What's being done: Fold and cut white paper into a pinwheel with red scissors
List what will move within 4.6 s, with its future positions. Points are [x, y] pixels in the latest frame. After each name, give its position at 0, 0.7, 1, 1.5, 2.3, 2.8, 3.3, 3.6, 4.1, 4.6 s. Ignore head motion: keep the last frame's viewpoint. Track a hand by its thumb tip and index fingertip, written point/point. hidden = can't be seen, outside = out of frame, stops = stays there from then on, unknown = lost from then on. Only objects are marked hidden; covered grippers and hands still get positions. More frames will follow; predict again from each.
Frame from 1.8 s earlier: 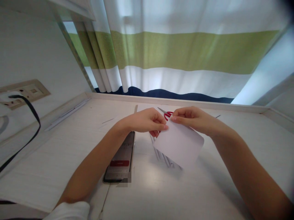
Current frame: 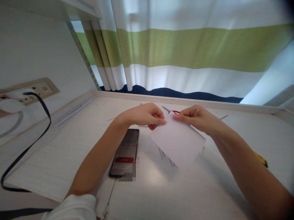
folded white paper: [177, 140] [171, 131] [167, 127] [177, 129] [252, 94] [207, 84] [201, 82] [204, 78] [217, 101] [159, 132]
red-handled scissors: [173, 112] [173, 112] [173, 112] [173, 112] [173, 112] [173, 112] [173, 112] [173, 112] [177, 114] [182, 115]
left hand: [167, 124]/[162, 128] [160, 118]/[156, 121] [156, 115]/[150, 119] [167, 117]/[163, 122] [236, 76]/[227, 83] [195, 76]/[192, 81] [190, 76]/[188, 81] [190, 73]/[188, 79] [213, 86]/[212, 92] [157, 111]/[160, 118]
right hand: [175, 119]/[177, 128] [177, 118]/[180, 128] [181, 117]/[187, 126] [185, 116]/[187, 121] unknown

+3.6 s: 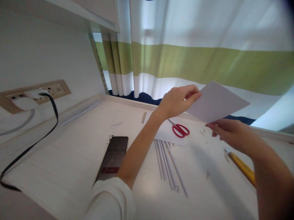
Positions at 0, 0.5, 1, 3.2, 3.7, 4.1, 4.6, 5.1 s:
folded white paper: [216, 102] [230, 133] [162, 155] [157, 148] [157, 149] [158, 149] [158, 149] [153, 148]
red-handled scissors: [178, 128] [183, 131] [188, 134] hidden hidden hidden [215, 203] [206, 189]
left hand: [201, 95]/[198, 100] [227, 116]/[224, 121] [162, 133]/[165, 139] [158, 127]/[149, 132] [159, 129]/[149, 133] [159, 130]/[149, 133] [160, 131]/[151, 134] [159, 132]/[153, 134]

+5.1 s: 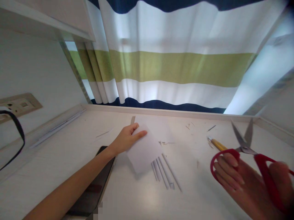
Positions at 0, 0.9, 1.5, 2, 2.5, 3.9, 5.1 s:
folded white paper: [143, 149] [143, 146] [146, 157] [156, 153] [159, 147] [156, 145] [146, 126]
red-handled scissors: [196, 175] [189, 166] [188, 166] stops
left hand: [147, 131]/[142, 134] [146, 130]/[141, 133] [153, 138]/[149, 142] [166, 135]/[161, 140] [162, 127]/[161, 131] [162, 135]/[158, 134] [136, 111]/[135, 110]

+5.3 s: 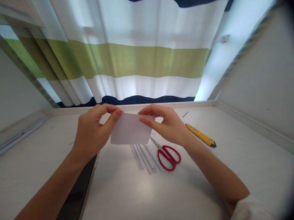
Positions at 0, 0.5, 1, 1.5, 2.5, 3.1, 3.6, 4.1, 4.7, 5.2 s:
folded white paper: [131, 128] [140, 139] [141, 136] [144, 137] [151, 130] [167, 113] [147, 123] [132, 129] [131, 127] [140, 139]
left hand: [120, 113]/[120, 112] [135, 131]/[136, 130] [135, 132]/[135, 131] [134, 132]/[133, 134] [129, 131]/[127, 132] [121, 125]/[119, 125] [130, 126]/[131, 130] [125, 118]/[119, 128] [125, 117]/[119, 129] [130, 132]/[137, 126]
right hand: [143, 119]/[140, 115] [143, 126]/[141, 127] [144, 126]/[140, 128] [144, 127]/[139, 128] [157, 117]/[151, 119] [174, 99]/[171, 100] [157, 108]/[155, 109] [138, 159]/[131, 108] [153, 118]/[146, 109] [156, 122]/[147, 122]

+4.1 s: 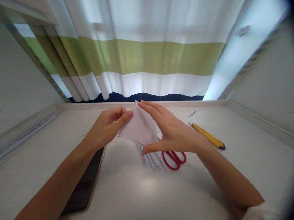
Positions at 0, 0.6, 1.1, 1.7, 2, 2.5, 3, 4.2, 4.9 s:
folded white paper: [139, 125] [138, 124] [147, 136] [140, 139] [138, 140] [132, 140] [144, 123] [150, 136] [149, 134]
left hand: [132, 115]/[126, 124] [132, 113]/[126, 125] [137, 128]/[143, 123] [132, 126]/[140, 125] [137, 120]/[140, 123] [135, 115]/[131, 106] [137, 121]/[136, 112] [141, 127]/[140, 125] [137, 125]/[138, 126]
right hand: [145, 156]/[139, 105] [160, 116]/[153, 106] [163, 119]/[155, 119] [157, 114]/[148, 111] [154, 117]/[147, 116] [138, 145]/[138, 111] [147, 128]/[143, 116] [150, 124]/[146, 126] [151, 124]/[153, 126]

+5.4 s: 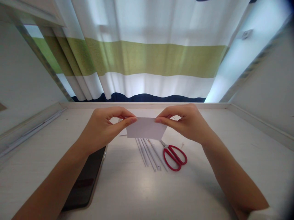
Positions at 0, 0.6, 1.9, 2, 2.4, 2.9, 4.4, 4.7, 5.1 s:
folded white paper: [147, 128] [145, 126] [147, 126] [146, 122] [136, 119] [146, 129] [160, 131] [160, 128] [159, 128]
left hand: [136, 121]/[135, 121] [133, 120]/[133, 119] [141, 125]/[144, 121] [140, 124]/[143, 120] [129, 115]/[131, 113] [144, 122]/[146, 118] [141, 126]/[140, 125] [137, 123]/[136, 123] [136, 122]/[134, 121]
right hand: [158, 122]/[158, 124] [161, 117]/[162, 120] [158, 124]/[155, 124] [159, 123]/[156, 122] [167, 111]/[164, 110] [157, 119]/[154, 117] [161, 120]/[159, 120] [166, 115]/[163, 117] [166, 115]/[163, 117]

